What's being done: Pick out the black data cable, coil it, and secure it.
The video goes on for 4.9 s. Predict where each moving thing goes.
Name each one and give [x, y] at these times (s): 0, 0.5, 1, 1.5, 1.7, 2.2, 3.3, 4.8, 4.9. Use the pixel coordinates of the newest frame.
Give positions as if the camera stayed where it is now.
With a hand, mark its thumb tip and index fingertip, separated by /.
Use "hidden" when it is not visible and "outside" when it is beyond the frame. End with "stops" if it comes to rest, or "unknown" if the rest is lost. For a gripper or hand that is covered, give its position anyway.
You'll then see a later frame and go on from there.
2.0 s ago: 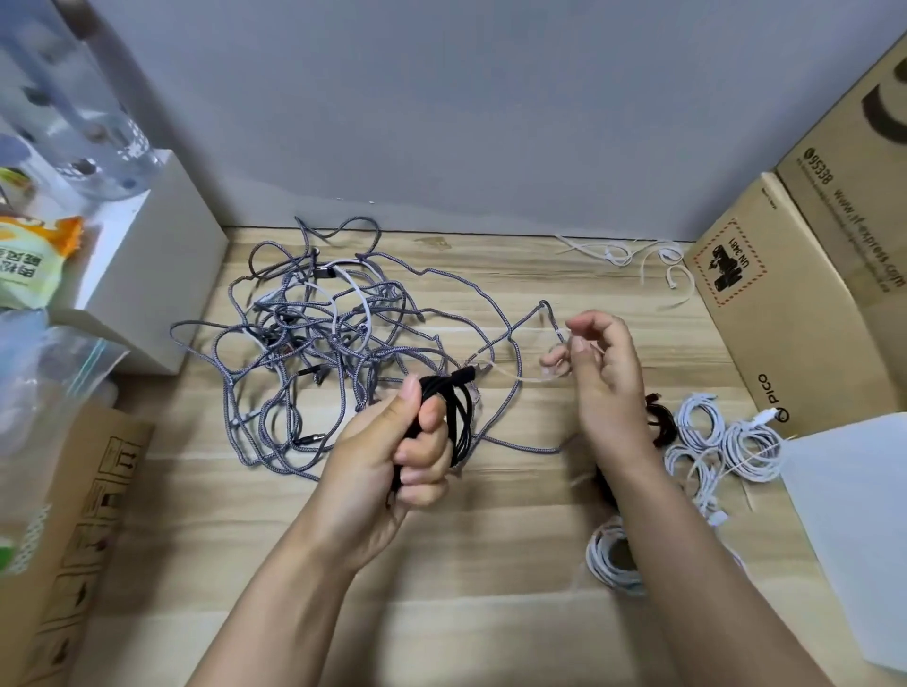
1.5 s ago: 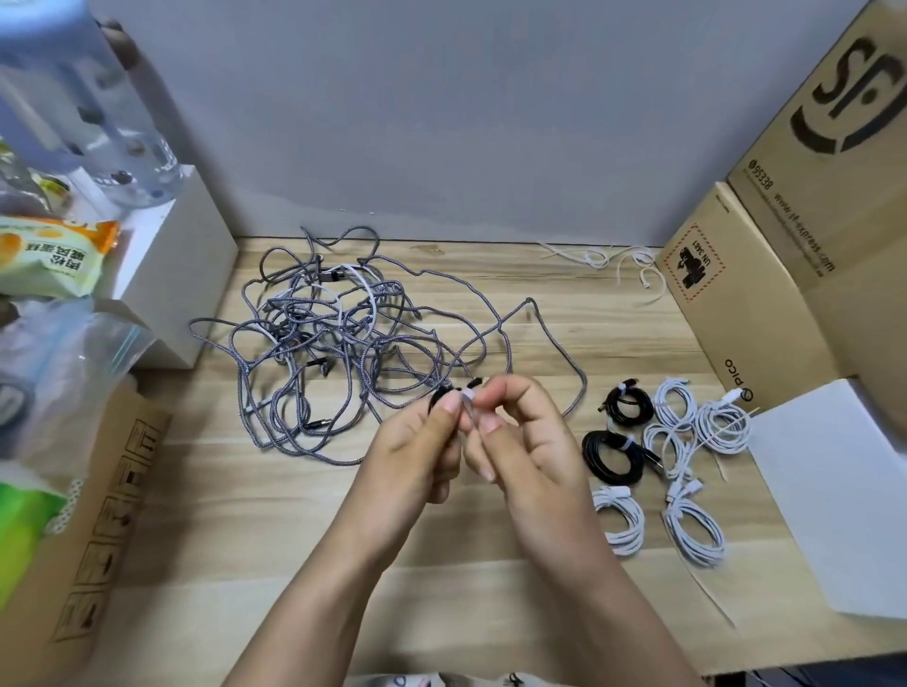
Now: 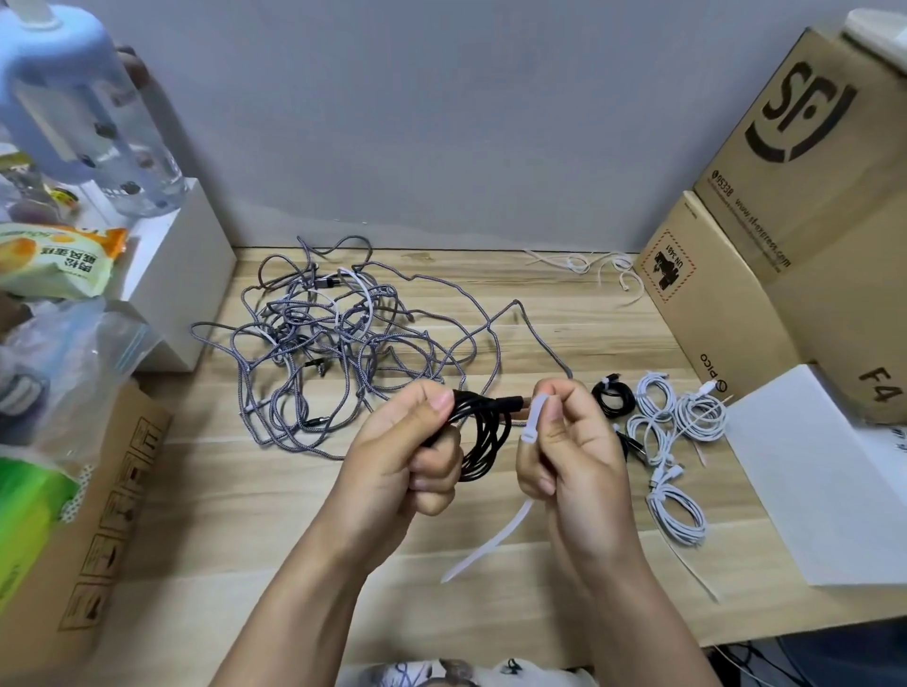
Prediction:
black data cable: [471, 431] [455, 396] [487, 422] [477, 411] [470, 409] [458, 406] [483, 420] [500, 479] [494, 475]
white zip tie: [526, 475] [533, 478] [534, 576] [491, 432] [484, 431] [463, 432] [484, 425] [503, 486] [498, 484]
left hand: [451, 393]/[431, 426] [437, 381]/[433, 371] [510, 429]/[505, 398] [493, 406]/[469, 424] [486, 401]/[451, 436] [462, 396]/[446, 446] [483, 410]/[473, 457] [492, 446]/[504, 473] [485, 440]/[503, 453]
right hand: [538, 389]/[530, 403] [516, 395]/[524, 428] [482, 435]/[477, 461] [483, 429]/[485, 458] [471, 426]/[482, 451] [480, 441]/[468, 432] [508, 431]/[540, 499] [463, 435]/[480, 422] [459, 428]/[456, 438]

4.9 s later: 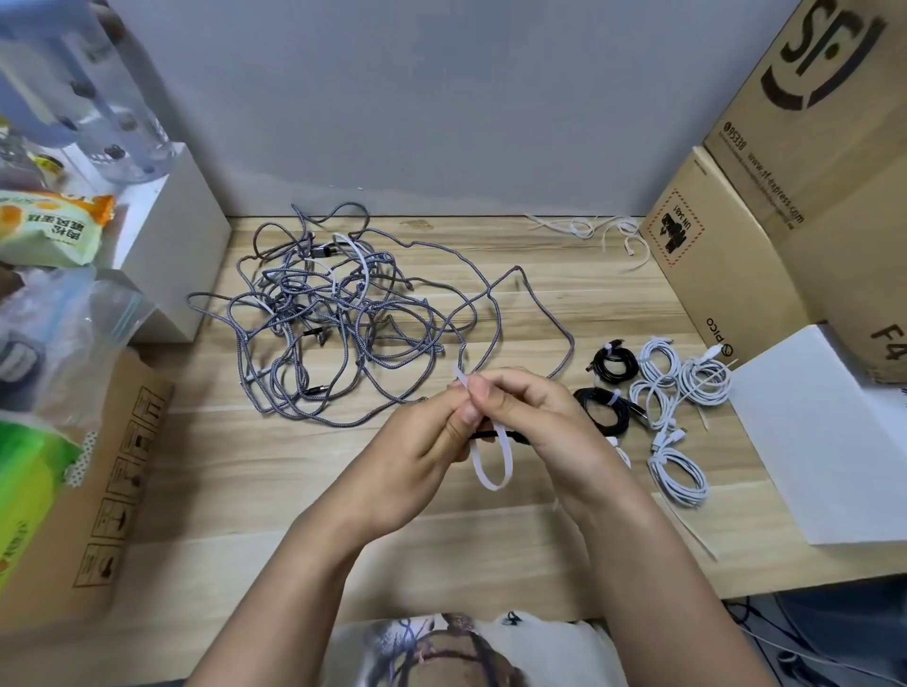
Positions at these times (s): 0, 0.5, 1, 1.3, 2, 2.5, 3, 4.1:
black data cable: [489, 435] [482, 438] [464, 409] [446, 390] [498, 426] [484, 402] [495, 406] [495, 405]
white zip tie: [493, 443] [494, 422] [468, 405] [445, 403] [510, 321] [520, 371] [517, 395] [512, 422]
left hand: [480, 400]/[499, 414] [475, 412]/[486, 456] [451, 366]/[469, 429] [423, 360]/[435, 399] [494, 375]/[500, 402] [517, 364]/[514, 402] [490, 401]/[513, 415] [526, 435]/[525, 455]
right hand: [452, 387]/[450, 399] [503, 364]/[495, 382] [496, 381]/[486, 402] [436, 412]/[454, 431] [535, 336]/[514, 356] [597, 302]/[590, 321] [618, 304]/[602, 347] [534, 418]/[571, 411]

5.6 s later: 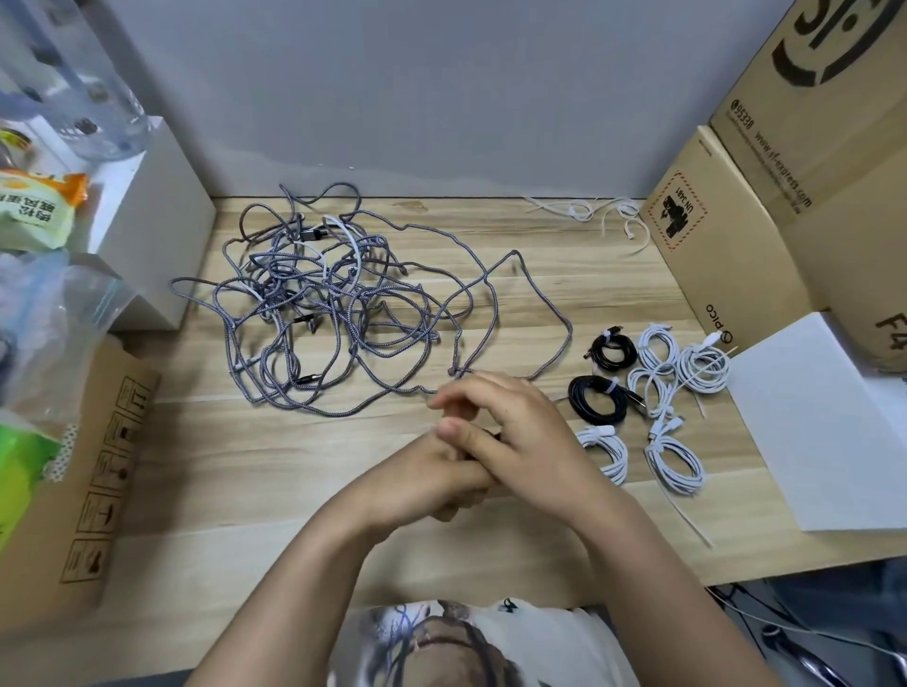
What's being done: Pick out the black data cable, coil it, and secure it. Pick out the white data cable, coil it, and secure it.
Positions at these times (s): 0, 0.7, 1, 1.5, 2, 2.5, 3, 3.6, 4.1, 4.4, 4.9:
black data cable: hidden [503, 455] [564, 440] [578, 423] [584, 430] stops
white data cable: [349, 245] [349, 245] [349, 245] [349, 245] [349, 245] [351, 255] [393, 260] [414, 326] [405, 335] [413, 330] [421, 331]
white zip tie: hidden [516, 440] [580, 427] [589, 427] [599, 428] stops
tangled gray braided cables: [333, 297] [333, 297] [333, 297] [333, 297] [333, 297] [324, 302] [328, 302] [323, 302] [323, 302] [328, 290] [310, 272]
tied white cable coil: [604, 456] [604, 456] [658, 452] stops
left hand: [494, 451]/[491, 444] [497, 444]/[489, 438] [542, 429]/[532, 409] [525, 432]/[528, 403] [361, 332]/[341, 290] [386, 358]/[356, 324] [379, 339]/[370, 340] [414, 331]/[435, 339] [370, 289]/[397, 303] [349, 279]/[371, 292] [372, 259]/[413, 300]
right hand: [433, 414]/[425, 404] [509, 446]/[508, 429] [575, 428]/[577, 428] [557, 425]/[579, 399] [350, 318]/[345, 271] [385, 236]/[362, 217] [448, 227]/[412, 200] [398, 369]/[414, 326] [402, 334]/[426, 378] [400, 326]/[450, 360] [419, 327]/[427, 338]

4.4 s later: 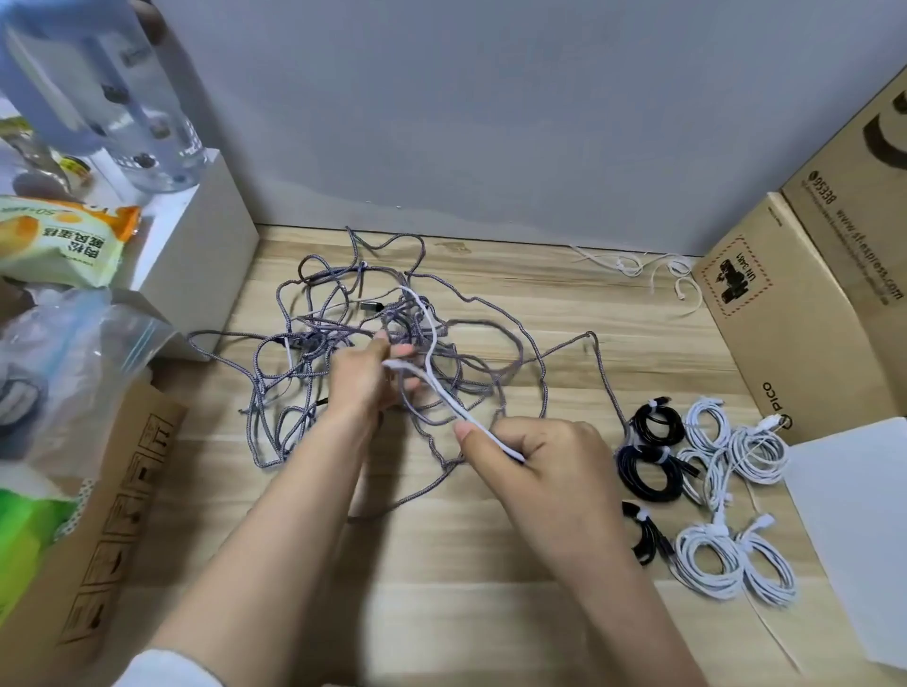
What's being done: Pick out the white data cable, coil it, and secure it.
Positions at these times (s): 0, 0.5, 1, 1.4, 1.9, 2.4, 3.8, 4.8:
white data cable: [453, 399] [465, 410] [485, 431] [491, 385] [512, 348] [502, 387] [515, 465] [497, 551]
tangled gray braided cables: [368, 351] [367, 386] stops
left hand: [389, 332]/[410, 347] [418, 323]/[458, 371] [452, 293]/[479, 313] [482, 335]/[483, 358] [384, 307]/[419, 304] [480, 337]/[520, 340] [505, 416]/[495, 474] [504, 416]/[549, 415]
right hand: [451, 424]/[501, 464] [475, 437]/[484, 451] [507, 414]/[538, 426] [467, 373]/[463, 420] [488, 359]/[529, 433] [455, 375]/[468, 396] [487, 477]/[465, 492] [467, 489]/[485, 531]

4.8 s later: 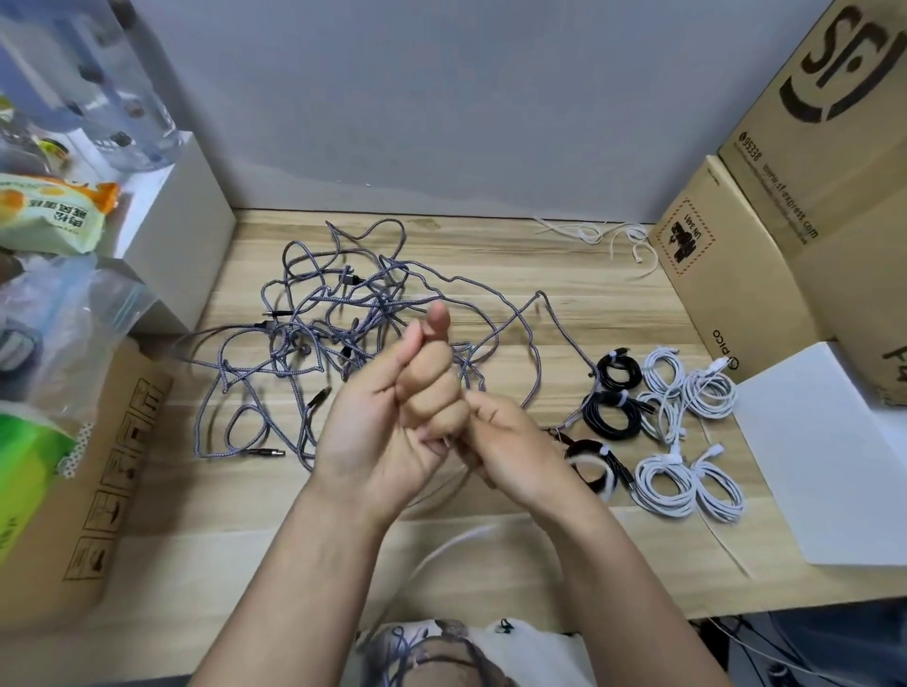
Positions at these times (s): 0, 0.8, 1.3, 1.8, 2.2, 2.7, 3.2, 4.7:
white data cable: [461, 460] [468, 426] [465, 399] [453, 425] [470, 416] [445, 393] [471, 375] [449, 340]
left hand: [451, 320]/[487, 313] [452, 376]/[485, 378] [460, 335]/[505, 356] [452, 338]/[447, 300] [474, 380]/[456, 408] [464, 352]/[476, 339] [466, 386]/[456, 450] [440, 314]/[485, 328]
right hand: [431, 406]/[446, 436] [436, 424]/[455, 446] [467, 349]/[455, 399] [430, 470]/[443, 471] [485, 443]/[458, 438] [439, 427]/[421, 419] [546, 318]/[537, 350] [470, 369]/[446, 358]

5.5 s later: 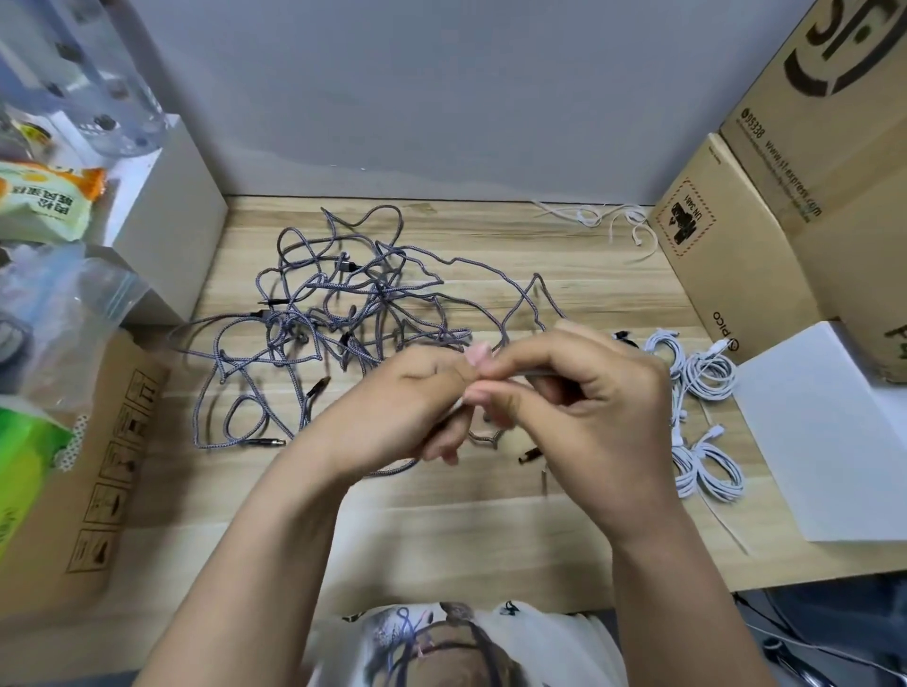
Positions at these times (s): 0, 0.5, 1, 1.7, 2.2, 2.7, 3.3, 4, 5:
white data cable: [475, 390] [419, 269] [441, 307] [485, 380] [482, 283] [475, 313] [473, 294] [479, 320] [486, 409]
white zip tie: [585, 215] [585, 215] [585, 215] [585, 215] [585, 215] [585, 215] [546, 222] [473, 315] [588, 380]
left hand: [497, 338]/[491, 430] [442, 259]/[493, 263] [477, 310]/[488, 305] [503, 327]/[465, 429] [461, 231]/[481, 278] [463, 289]/[459, 303] [464, 264]/[455, 289] [474, 287]/[470, 327] [471, 345]/[472, 407]
right hand: [464, 378]/[481, 371] [454, 373]/[437, 399] [447, 410]/[486, 442] [457, 365]/[453, 390] [461, 238]/[476, 296] [528, 221]/[538, 210] [547, 228]/[541, 220] [488, 317]/[481, 331] [552, 318]/[528, 350]

